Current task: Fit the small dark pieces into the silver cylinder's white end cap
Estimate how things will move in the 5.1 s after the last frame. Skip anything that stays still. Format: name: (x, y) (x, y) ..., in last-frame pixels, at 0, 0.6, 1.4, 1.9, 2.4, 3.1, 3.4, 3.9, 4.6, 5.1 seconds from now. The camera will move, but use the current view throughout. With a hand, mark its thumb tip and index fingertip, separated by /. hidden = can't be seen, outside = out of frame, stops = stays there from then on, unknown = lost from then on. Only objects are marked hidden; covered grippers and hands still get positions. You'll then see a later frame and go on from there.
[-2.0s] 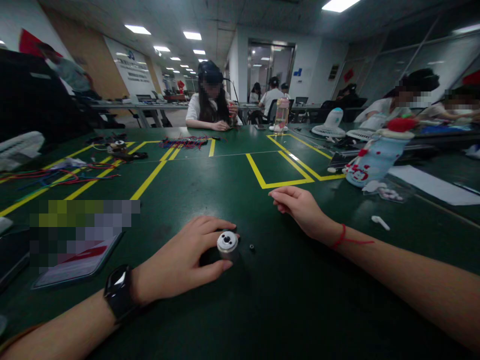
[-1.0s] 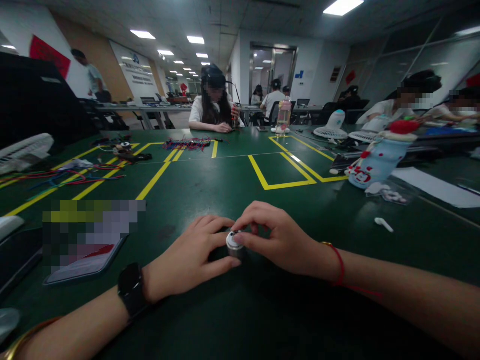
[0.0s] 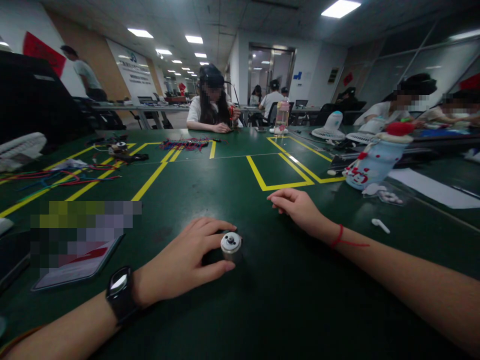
small dark metal piece: (231, 240) (231, 240) (249, 247) (255, 260) (251, 257) (230, 245) (233, 244) (231, 245) (232, 241) (252, 251)
left hand: (231, 264)/(241, 244) (228, 265)/(237, 247) (231, 263)/(239, 243) (230, 275)/(243, 249) (229, 274)/(240, 251) (235, 278)/(241, 255) (237, 278)/(243, 254) (230, 276)/(239, 253) (232, 271)/(237, 257) (230, 270)/(240, 251)
right hand: (271, 199)/(267, 200) (240, 240)/(233, 234) (256, 254)/(249, 250) (277, 197)/(273, 200) (258, 268)/(252, 257) (234, 257)/(231, 249) (236, 249)/(233, 246) (267, 214)/(258, 209) (241, 246)/(231, 239) (257, 255)/(253, 251)

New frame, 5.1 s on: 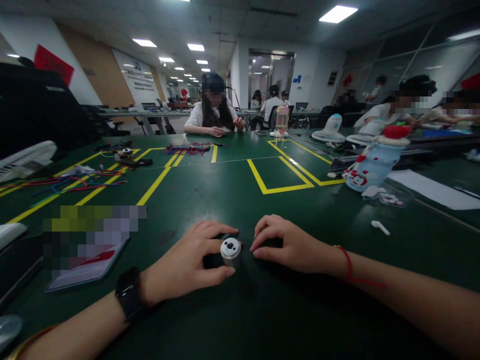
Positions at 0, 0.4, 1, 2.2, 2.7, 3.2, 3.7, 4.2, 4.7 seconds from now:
small dark metal piece: (252, 252) (252, 253) (227, 242) (227, 242) (227, 242) (227, 242) (232, 243) (252, 253) (232, 243)
right hand: (256, 256)/(253, 252) (258, 259)/(252, 254) (267, 219)/(265, 216) (271, 200)/(268, 200) (270, 205)/(266, 205) (264, 213)/(261, 214) (232, 251)/(227, 245) (259, 258)/(250, 254) (261, 230)/(257, 225)

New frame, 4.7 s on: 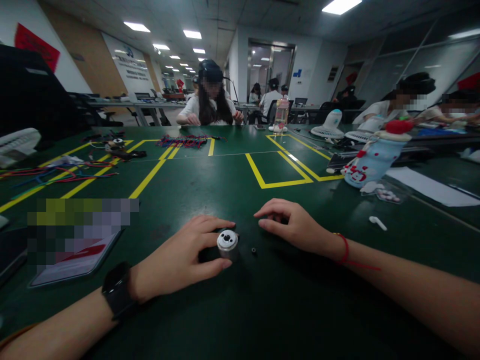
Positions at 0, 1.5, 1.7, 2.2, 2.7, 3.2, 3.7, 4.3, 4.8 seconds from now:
small dark metal piece: (253, 250) (253, 250) (253, 250) (253, 250) (253, 250) (253, 250) (253, 250) (240, 222) (253, 249)
right hand: (261, 224)/(256, 218) (232, 241)/(224, 246) (233, 242)/(225, 248) (230, 244)/(227, 244) (258, 207)/(253, 202) (277, 188)/(274, 191) (238, 240)/(231, 225) (246, 225)/(244, 224) (257, 251)/(253, 247)

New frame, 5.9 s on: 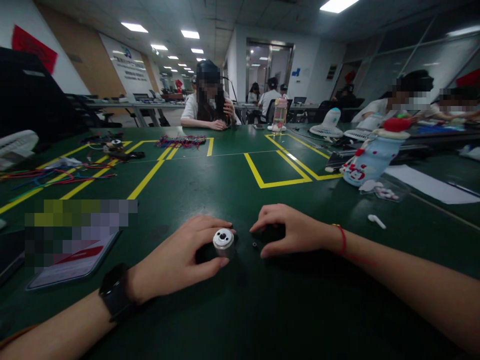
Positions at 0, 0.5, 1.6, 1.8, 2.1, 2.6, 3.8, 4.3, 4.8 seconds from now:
small dark metal piece: (254, 245) (230, 232) (223, 234) (223, 234) (223, 234) (223, 234) (250, 245) (223, 232) (223, 232)
right hand: (265, 259)/(253, 235) (235, 235)/(230, 231) (265, 203)/(259, 193) (275, 186)/(272, 189) (270, 191)/(268, 193) (244, 218)/(238, 207) (253, 245)/(249, 234) (270, 197)/(268, 199) (250, 275)/(239, 246)

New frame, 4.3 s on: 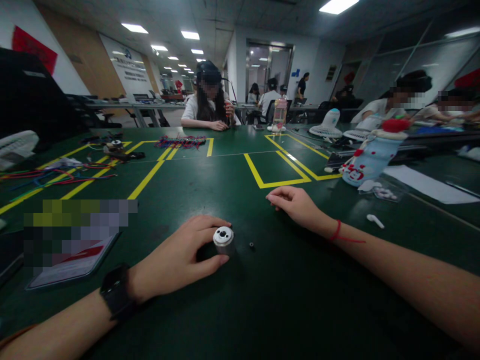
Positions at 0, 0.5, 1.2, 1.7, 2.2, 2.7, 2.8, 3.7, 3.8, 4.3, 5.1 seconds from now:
small dark metal piece: (251, 245) (251, 245) (251, 245) (251, 245) (251, 245) (251, 245) (251, 245) (228, 232) (226, 234) (239, 221) (250, 244)
silver cylinder with white end cap: (223, 242) (224, 241) (232, 247) (233, 248) (231, 249) (224, 241) (223, 240) (228, 242) (229, 243) (229, 243) (222, 241)
left hand: (223, 257)/(236, 234) (225, 256)/(237, 233) (232, 264)/(240, 244) (232, 263)/(240, 244) (232, 263)/(240, 242) (226, 256)/(235, 241) (225, 254)/(235, 238) (231, 256)/(239, 238) (232, 257)/(240, 238) (229, 258)/(235, 242) (224, 255)/(236, 231)
right hand: (269, 198)/(267, 199) (249, 274)/(239, 245) (236, 236)/(224, 243) (236, 235)/(225, 240) (236, 243)/(221, 243) (271, 191)/(268, 189) (275, 185)/(272, 186) (233, 238)/(224, 231) (231, 240)/(224, 237) (244, 224)/(241, 224) (252, 239)/(246, 229)

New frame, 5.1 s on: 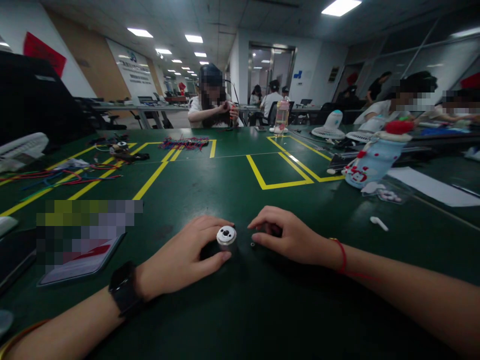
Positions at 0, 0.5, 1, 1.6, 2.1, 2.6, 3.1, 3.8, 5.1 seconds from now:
small dark metal piece: (253, 244) (253, 244) (245, 225) (231, 236) (228, 233) (228, 233) (243, 215) (254, 247) (231, 233)
left hand: (228, 255)/(240, 231) (226, 253)/(238, 231) (231, 256)/(238, 243) (234, 259)/(240, 240) (227, 255)/(239, 236) (231, 254)/(240, 238) (233, 257)/(239, 244) (229, 257)/(238, 241) (235, 259)/(242, 241)
right hand: (255, 240)/(250, 230) (271, 208)/(269, 205) (249, 231)/(245, 227) (239, 240)/(227, 236) (277, 189)/(273, 190) (265, 205)/(261, 205) (248, 222)/(245, 220) (264, 215)/(259, 213) (234, 239)/(232, 235)

